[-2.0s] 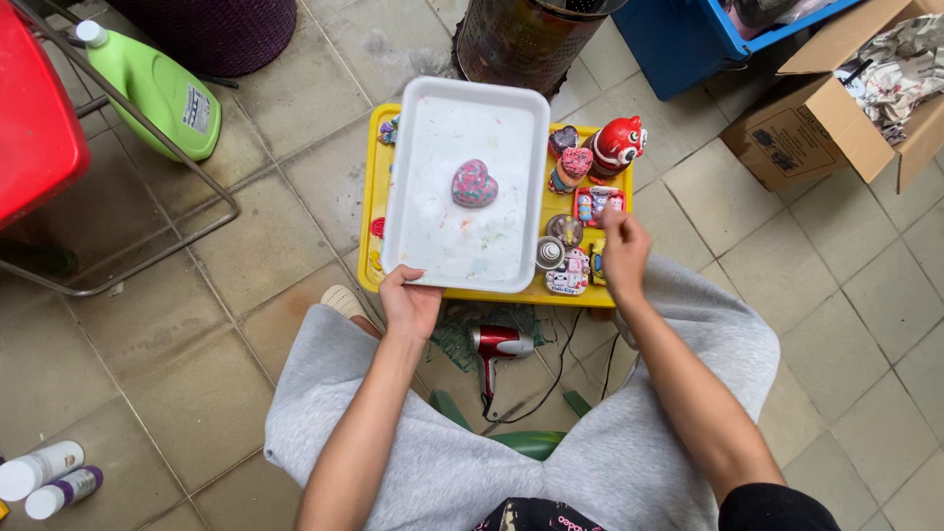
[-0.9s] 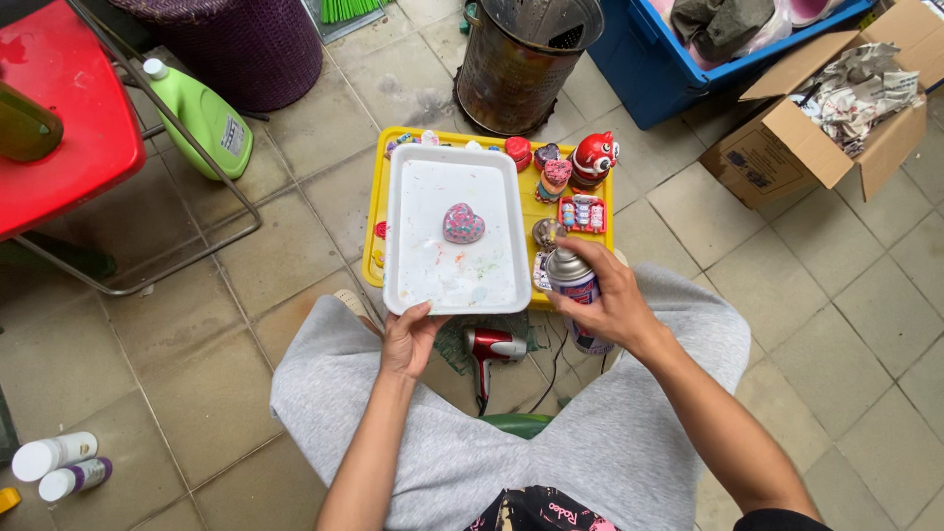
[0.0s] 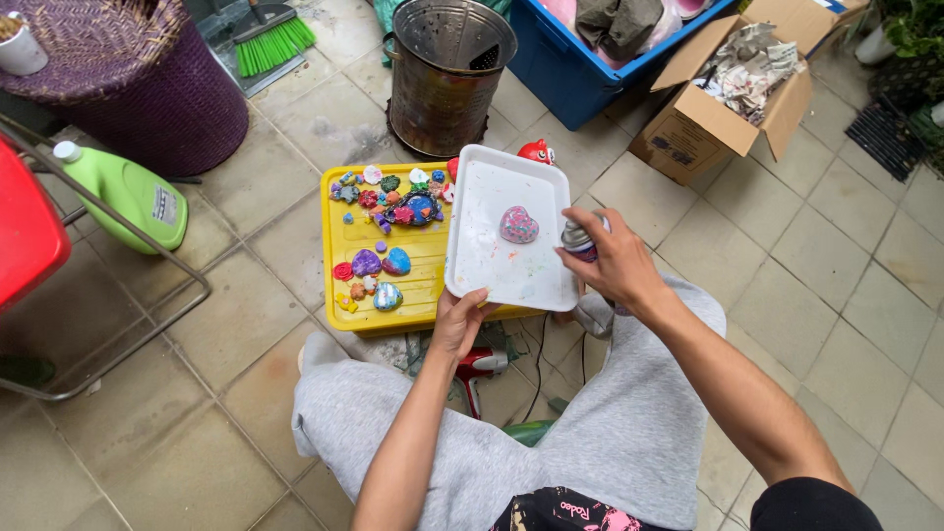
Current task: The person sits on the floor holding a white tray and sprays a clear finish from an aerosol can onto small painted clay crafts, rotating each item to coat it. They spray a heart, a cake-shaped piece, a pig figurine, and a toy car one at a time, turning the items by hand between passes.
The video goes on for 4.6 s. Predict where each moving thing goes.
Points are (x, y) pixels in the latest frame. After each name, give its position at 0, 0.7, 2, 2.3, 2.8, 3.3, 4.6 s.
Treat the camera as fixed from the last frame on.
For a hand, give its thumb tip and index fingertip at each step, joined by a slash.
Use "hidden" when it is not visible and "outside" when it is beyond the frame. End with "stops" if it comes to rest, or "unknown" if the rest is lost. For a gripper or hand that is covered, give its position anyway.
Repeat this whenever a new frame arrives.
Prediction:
pink speckled clay heart with white underside: (518, 226) (520, 213) (507, 214) (510, 211) stops
aerosol spray can: (586, 254) (597, 284) (581, 284) (592, 282) (594, 282) (577, 242) (562, 210)
left hand: (485, 289)/(479, 260) (490, 284)/(482, 254) (491, 296)/(474, 265) (491, 296)/(477, 265) (497, 296)/(476, 263) (509, 280)/(489, 251) (504, 281)/(483, 249)
right hand: (558, 256)/(565, 213) (570, 277)/(582, 237) (554, 294)/(569, 255) (563, 291)/(582, 250) (567, 291)/(582, 247) (565, 268)/(537, 226) (543, 242)/(512, 196)

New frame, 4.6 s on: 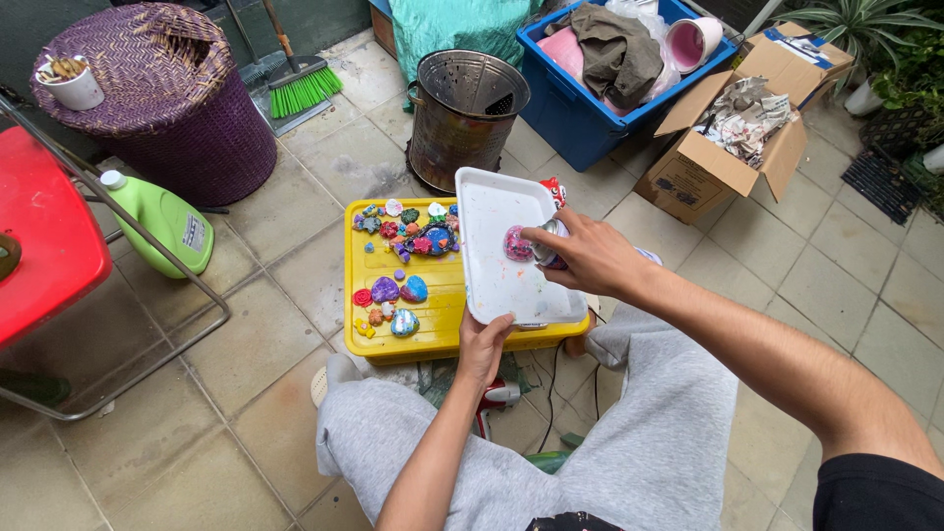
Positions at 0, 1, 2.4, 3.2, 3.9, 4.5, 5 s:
white plastic tray: (519, 248) (513, 240) (522, 236) (493, 290) (509, 312) (504, 312) (503, 288)
pink speckled clay heart with white underside: (518, 243) (516, 234) (527, 232) (493, 281) (513, 304) (507, 302) (494, 254)
aerosol spray can: (568, 246) (598, 261) (621, 236) (575, 327) (587, 353) (591, 346) (588, 331)
left hand: (511, 314)/(491, 283) (495, 308)/(487, 281) (501, 314)/(494, 283) (414, 326)/(432, 297) (429, 325)/(456, 303) (423, 319)/(451, 302) (438, 309)/(457, 292)
right hand: (549, 276)/(520, 232) (547, 253)/(544, 202) (582, 209)/(597, 167) (548, 341)/(564, 299) (557, 368)/(566, 326) (561, 359)/(576, 317) (558, 347)/(575, 302)

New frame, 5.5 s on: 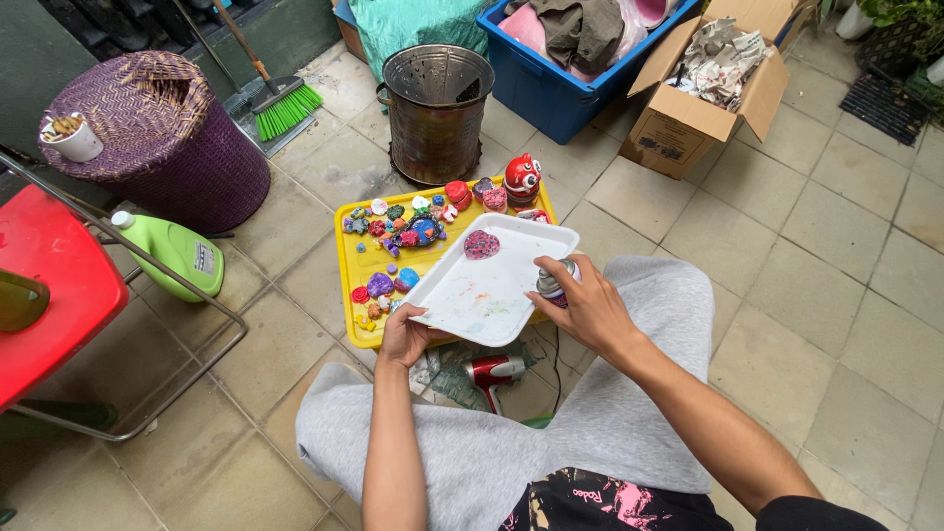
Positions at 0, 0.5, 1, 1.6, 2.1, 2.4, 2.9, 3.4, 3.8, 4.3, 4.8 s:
white plastic tray: (488, 279) (492, 284) (488, 272) (484, 268) (496, 278) (506, 286) stops
pink speckled clay heart with white underside: (481, 245) (485, 249) (473, 239) (465, 233) (479, 242) (495, 248) stops
aerosol spray can: (558, 283) (559, 276) (560, 276) (543, 307) (543, 267) (541, 268) (546, 267) (582, 271) (582, 273) (565, 278) (566, 287)
left hand: (421, 301)/(444, 285) (422, 305)/(447, 291) (434, 311)/(452, 293) (446, 307)/(455, 290) (464, 315)/(464, 293) (463, 318)/(465, 295) stops
right hand: (530, 299)/(539, 259) (535, 291)/(542, 250) (533, 291)/(543, 248) (514, 315)/(523, 269) (522, 280)/(526, 242) (523, 282)/(522, 246) (526, 283)/(528, 245) (546, 237)/(564, 209) (545, 239)/(563, 209) (526, 268)/(539, 225) (529, 275)/(539, 237)

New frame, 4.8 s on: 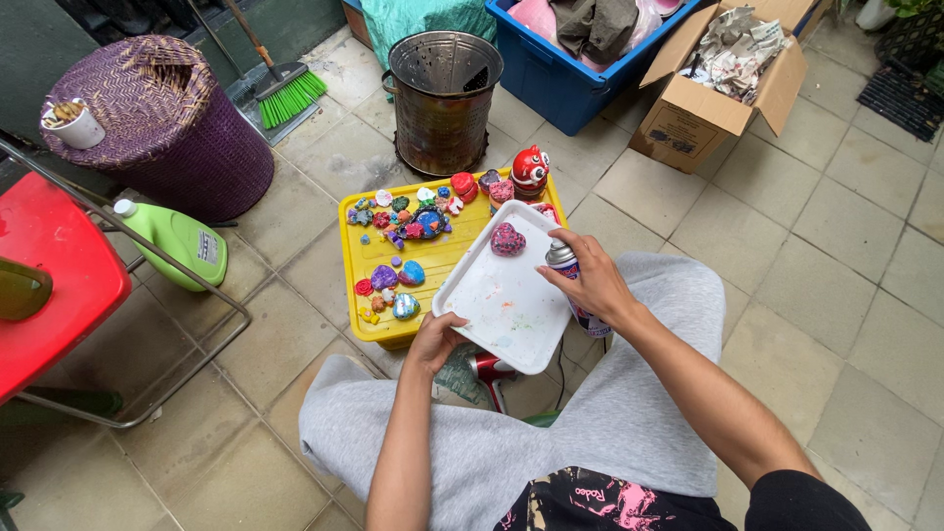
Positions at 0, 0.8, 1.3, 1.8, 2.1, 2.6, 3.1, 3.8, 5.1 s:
white plastic tray: (507, 286) (500, 287) (501, 302) (454, 300) (447, 301) (392, 307) (343, 291) (310, 263) (413, 284)
pink speckled clay heart with white underside: (507, 239) (504, 240) (486, 250) (435, 272) (424, 274) (389, 272) (392, 268) (362, 253) (362, 253)
aerosol spray can: (577, 286) (568, 282) (614, 289) (608, 287) (571, 270) (505, 255) (494, 281) (487, 283) (487, 226)
left hand: (463, 316)/(470, 297) (461, 319)/(466, 300) (433, 352)/(433, 319) (427, 351)/(425, 334) (421, 361)/(417, 342) (371, 348)/(365, 342) (293, 309)/(296, 313) (270, 283)/(274, 285) (390, 327)/(386, 322)
right hand: (539, 274)/(550, 234) (520, 267)/(553, 202) (632, 362)/(630, 190) (584, 340)/(611, 191) (554, 322)/(559, 181) (486, 264)/(484, 193) (462, 281)/(466, 235) (455, 285)/(464, 240) (472, 237)/(483, 206)

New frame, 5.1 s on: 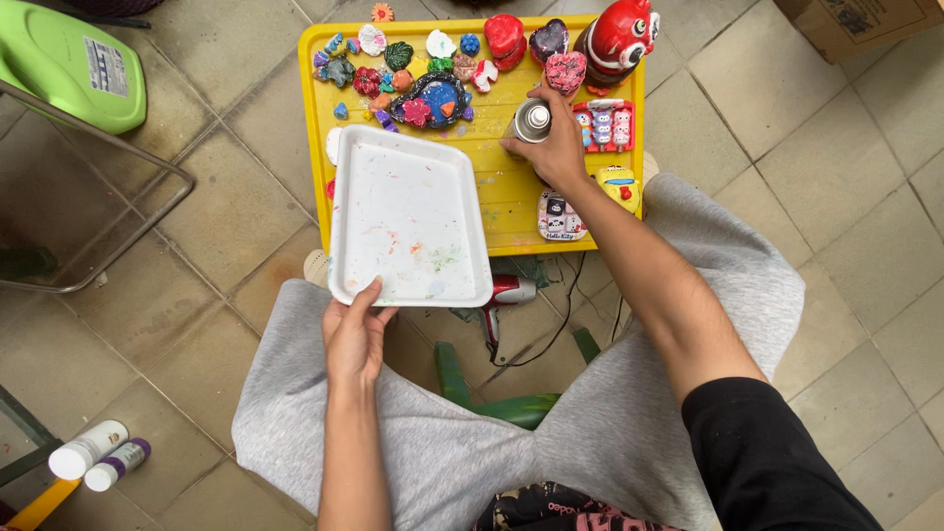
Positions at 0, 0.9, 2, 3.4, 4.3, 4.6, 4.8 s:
white plastic tray: (409, 217) (413, 205) (474, 164) (465, 158) (441, 244) (280, 210) (298, 203)
round brown-topped clay cake piece: hidden (553, 159) (480, 180) (536, 127) (554, 193) (507, 194) (488, 185)
left hand: (373, 284)/(368, 266) (399, 302)/(387, 271) (436, 282)/(433, 238) (427, 271)/(420, 225) (412, 320)/(398, 296) (317, 297)/(286, 278) (309, 286)/(284, 266)
right hand: (503, 143)/(531, 95) (539, 182)/(562, 132) (478, 220)/(483, 137) (525, 156)/(556, 91) (557, 194)/(567, 176) (501, 188)/(518, 179) (470, 189)/(497, 165)

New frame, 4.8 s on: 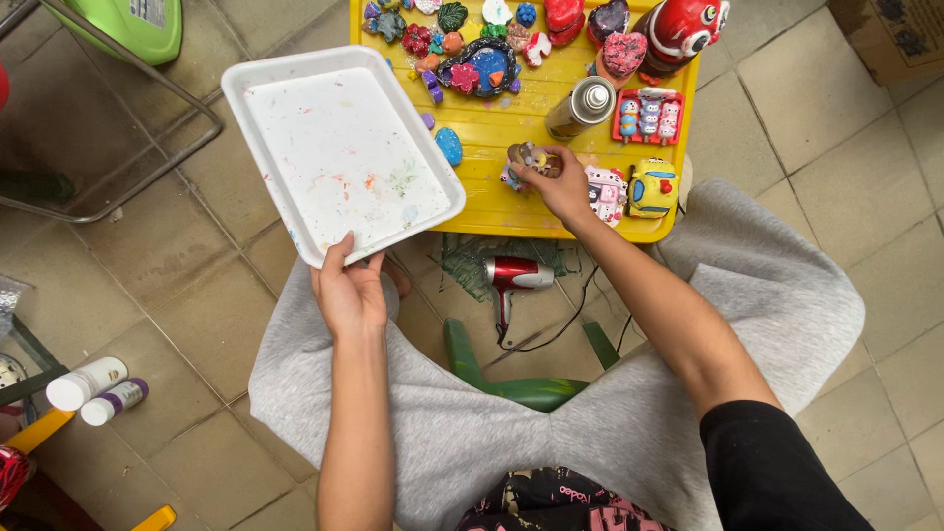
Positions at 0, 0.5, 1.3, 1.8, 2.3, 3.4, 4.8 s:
white plastic tray: (344, 153) (367, 135) (500, 123) (485, 113) (410, 71) (503, 74) (615, 96)
aerosol spray can: (581, 109) (581, 109) (581, 109) (581, 109) (578, 109) (697, 272) (756, 304)
round brown-topped clay cake piece: (531, 162) (526, 139) (512, 137) (494, 110) (421, 57) (515, 55) (640, 77)
left hand: (347, 239)/(321, 217) (369, 238)/(348, 207) (412, 244)/(428, 184) (403, 243)/(416, 177) (366, 214)/(365, 148) (426, 197)/(440, 132) (515, 203)/(534, 137)
right hand: (512, 164)/(540, 144) (510, 156)/(539, 119) (506, 182)/(520, 96) (615, 98)/(646, 30) (546, 121)/(611, 62) (654, 247)/(745, 192) (693, 273)/(785, 239)

